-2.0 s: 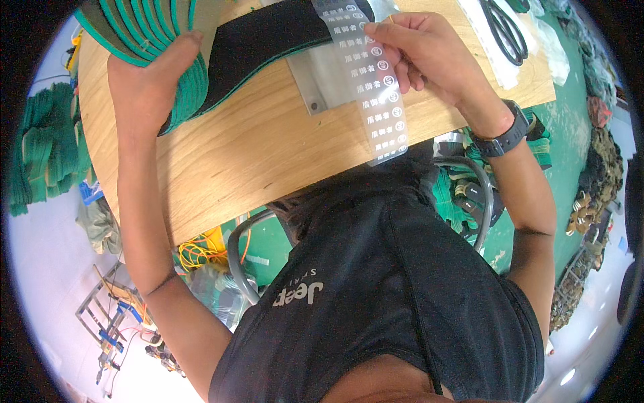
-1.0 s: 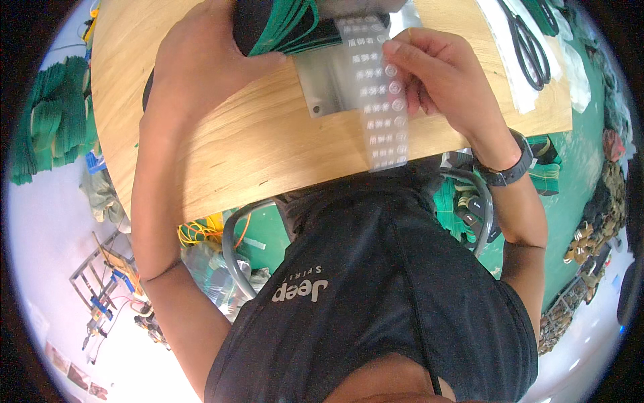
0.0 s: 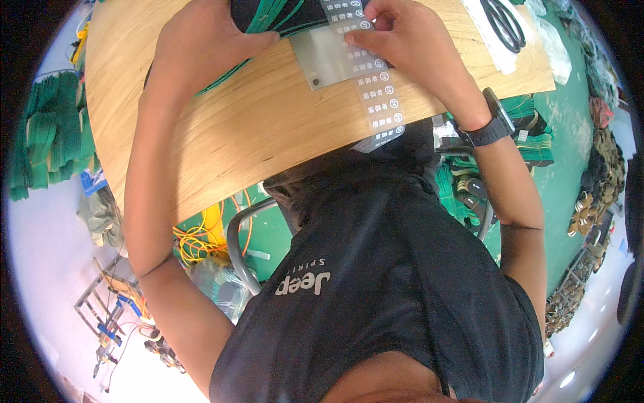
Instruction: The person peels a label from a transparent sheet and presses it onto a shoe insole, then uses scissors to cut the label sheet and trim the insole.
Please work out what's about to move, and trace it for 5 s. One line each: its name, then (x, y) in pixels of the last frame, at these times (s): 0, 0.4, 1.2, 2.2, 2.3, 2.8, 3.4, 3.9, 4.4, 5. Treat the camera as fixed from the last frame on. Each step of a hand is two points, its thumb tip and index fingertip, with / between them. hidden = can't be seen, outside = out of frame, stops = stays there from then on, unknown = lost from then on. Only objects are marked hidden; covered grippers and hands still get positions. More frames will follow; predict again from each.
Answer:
stack of green and black insoles: (264, 18) (273, 17) (215, 30) (185, 52) (184, 53) (190, 44) (197, 42) (201, 41) (199, 43) (204, 19)
transparent label strip: (370, 73) (366, 65) (359, 65) (368, 67) (368, 64) (371, 62) (367, 64) (366, 64) (368, 64) (371, 71)
left hand: (264, 36)/outside (277, 33)/outside (204, 24)/(196, 15) (176, 17)/outside (177, 16)/outside (187, 17)/outside (192, 23)/(174, 3) (195, 29)/(177, 8) (193, 31)/(171, 2) (216, 35)/(199, 8)
right hand: (361, 34)/(380, 23) (369, 42)/(378, 38) (388, 2)/(376, 9) (366, 15)/(381, 39) (363, 14)/(380, 41) (368, 13)/(385, 40) (364, 16)/(381, 44) (362, 17)/(375, 45) (364, 18)/(378, 46) (365, 12)/(380, 45)

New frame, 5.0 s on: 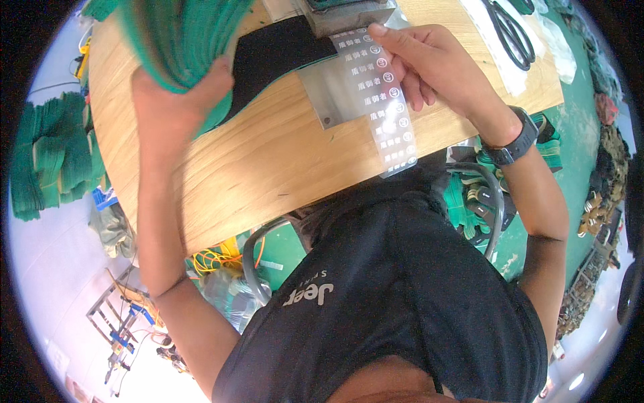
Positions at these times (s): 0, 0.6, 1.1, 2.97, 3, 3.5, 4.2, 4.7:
stack of green and black insoles: (206, 50) (254, 40) (201, 81) (179, 159) (172, 159) (166, 167) (159, 166) (226, 355)
transparent label strip: (380, 99) (472, 68) (442, 27) stops
yellow rubber band: hidden hidden hidden (196, 83) (186, 84) (151, 89) (140, 208) (158, 299)
left hand: (221, 68)/(200, 38) (235, 96)/(218, 18) (186, 146)/(147, 109) (186, 186)/(103, 173) (185, 186)/(104, 173) (138, 238)/(77, 182) (164, 224)/(94, 178) (135, 315)/(117, 295)
right hand: (373, 38)/(389, 72) outside outside (231, 167)/(150, 93) (232, 164)/(151, 95) (216, 159)/(123, 106) (199, 166)/(115, 107) (262, 333)/(190, 313)

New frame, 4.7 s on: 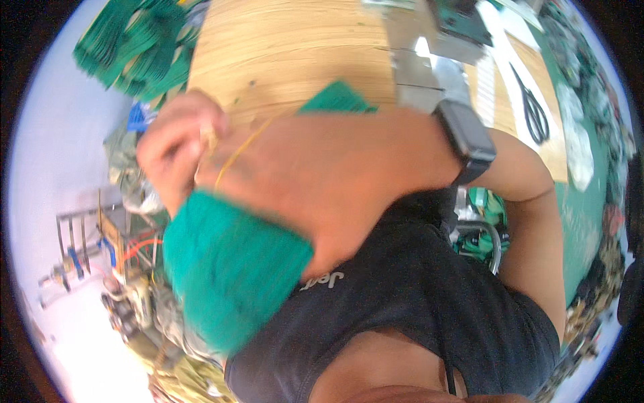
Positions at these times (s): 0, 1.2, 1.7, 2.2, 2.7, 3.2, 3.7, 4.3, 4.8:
stack of green and black insoles: (247, 257) (552, 165) (590, 212) (588, 218) (552, 231) hidden hidden hidden hidden
stack of green and black insoles: hidden outside outside outside outside outside outside (295, 56) (304, 118)
stack of green and tan insoles: hidden hidden hidden hidden hidden hidden hidden (246, 74) (263, 131)
yellow rubber band: (240, 151) (563, 220) (558, 219) (585, 209) hidden hidden hidden hidden hidden
left hand: (199, 150)/(205, 120) (523, 264)/(525, 258) (524, 215)/(533, 176) (539, 229)/(579, 172) (432, 99)/(441, 88) outside outside (259, 28)/(246, 31) (290, 70)/(249, 39)
right hand: (300, 249)/(249, 190) (536, 200)/(590, 167) (586, 221)/(595, 205) (575, 250)/(587, 214) (574, 237)/(569, 223) (600, 244)/(601, 243) (592, 178)/(594, 169) (334, 64)/(342, 38) (291, 108)/(307, 35)

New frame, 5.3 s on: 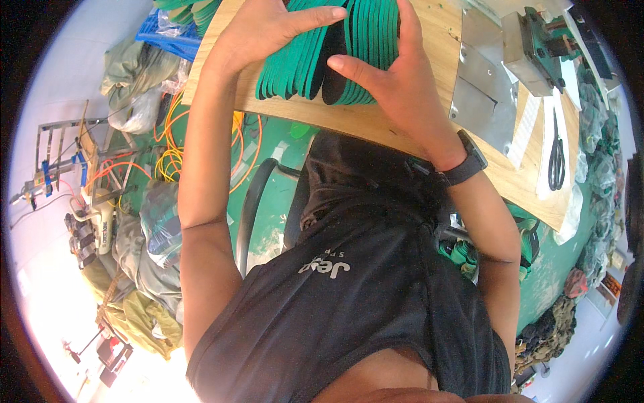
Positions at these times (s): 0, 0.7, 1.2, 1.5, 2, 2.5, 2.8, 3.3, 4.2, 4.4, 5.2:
transparent label strip: (525, 129) (525, 129) (525, 129) (525, 129) (525, 129) (525, 129) (525, 129) (525, 129) hidden hidden (501, 195)
stack of green and black insoles: (366, 48) (451, 60) (450, 96) (447, 97) (452, 102) (450, 103) (448, 98) (450, 84) (448, 50) (447, 51) (471, 63)
stack of green and tan insoles: (297, 55) outside stops
left hand: (351, 13)/outside outside (374, 89)/(400, 29) (375, 90)/(399, 26) (384, 34)/(379, 13) (354, 110)/(364, 24) (345, 110)/(360, 19) (356, 84)/outside (367, 40)/outside (362, 41)/outside (525, 161)/(510, 178)
right hand: (341, 61)/outside (456, 112)/(478, 90) (474, 140)/(501, 94) (467, 138)/(508, 91) (496, 126)/(512, 105) (483, 154)/(509, 116) (482, 155)/(514, 121) (486, 133)/(514, 103) (498, 101)/(511, 90) (500, 102)/(514, 86) (484, 261)/(492, 256)

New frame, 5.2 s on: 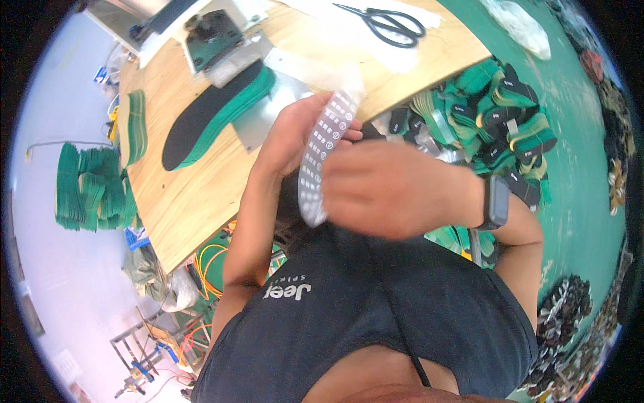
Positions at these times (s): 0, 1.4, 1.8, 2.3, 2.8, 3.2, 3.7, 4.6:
transparent label strip: (324, 146) (331, 185) (321, 188) (312, 169) (308, 157) (312, 157) (318, 162) (322, 164)
black scissors: (387, 24) (377, 80) (481, 67) (413, 147) (406, 152) (391, 147) (395, 158) (446, 35)
blank clear film offcut: (322, 73) (337, 70) (333, 76) (333, 76) (318, 77) (341, 83) (348, 88) (427, 120)
left hand: (318, 92)/(350, 107) (344, 106)/(351, 111) (316, 101)/(321, 105) (319, 99)/(325, 104) (303, 96)/(308, 98) (323, 105)/(321, 107) (331, 112)/(329, 116) (411, 152)/(402, 146)
right hand: (349, 216)/(347, 205) (358, 64)/(385, 23) (461, 69)/(457, 49) (403, 176)/(394, 126) (405, 173)/(385, 141) (391, 186)/(369, 135) (386, 196)/(381, 142) (401, 7)/outside

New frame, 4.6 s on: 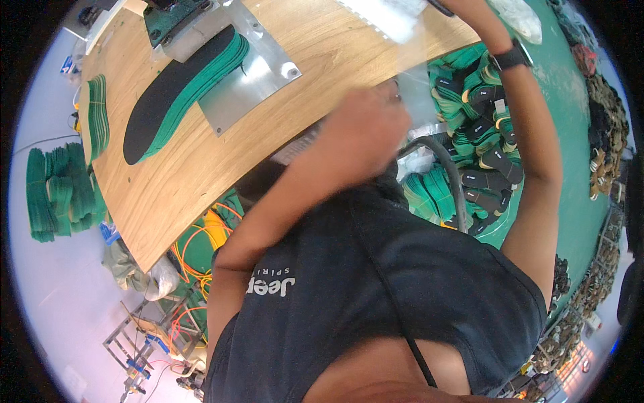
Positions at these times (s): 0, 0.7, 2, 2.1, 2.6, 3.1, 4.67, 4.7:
transparent label strip: (300, 146) (276, 122) (248, 94) (249, 93) (250, 97) stops
black scissors: (441, 7) outside stops
left hand: (399, 129)/(389, 122) (236, 101)/(265, 88) (192, 100)/(172, 66) (193, 100)/(174, 66) (193, 103)/(174, 67) (189, 95)/(170, 62) (189, 96)/(168, 63) (197, 99)/(168, 63)
right hand: outside (284, 133)/(294, 133) (228, 54)/(229, 72) (229, 53)/(229, 71) (230, 54)/(228, 72) (233, 64)/(236, 82) (232, 57)/(233, 76) (230, 58)/(233, 77)

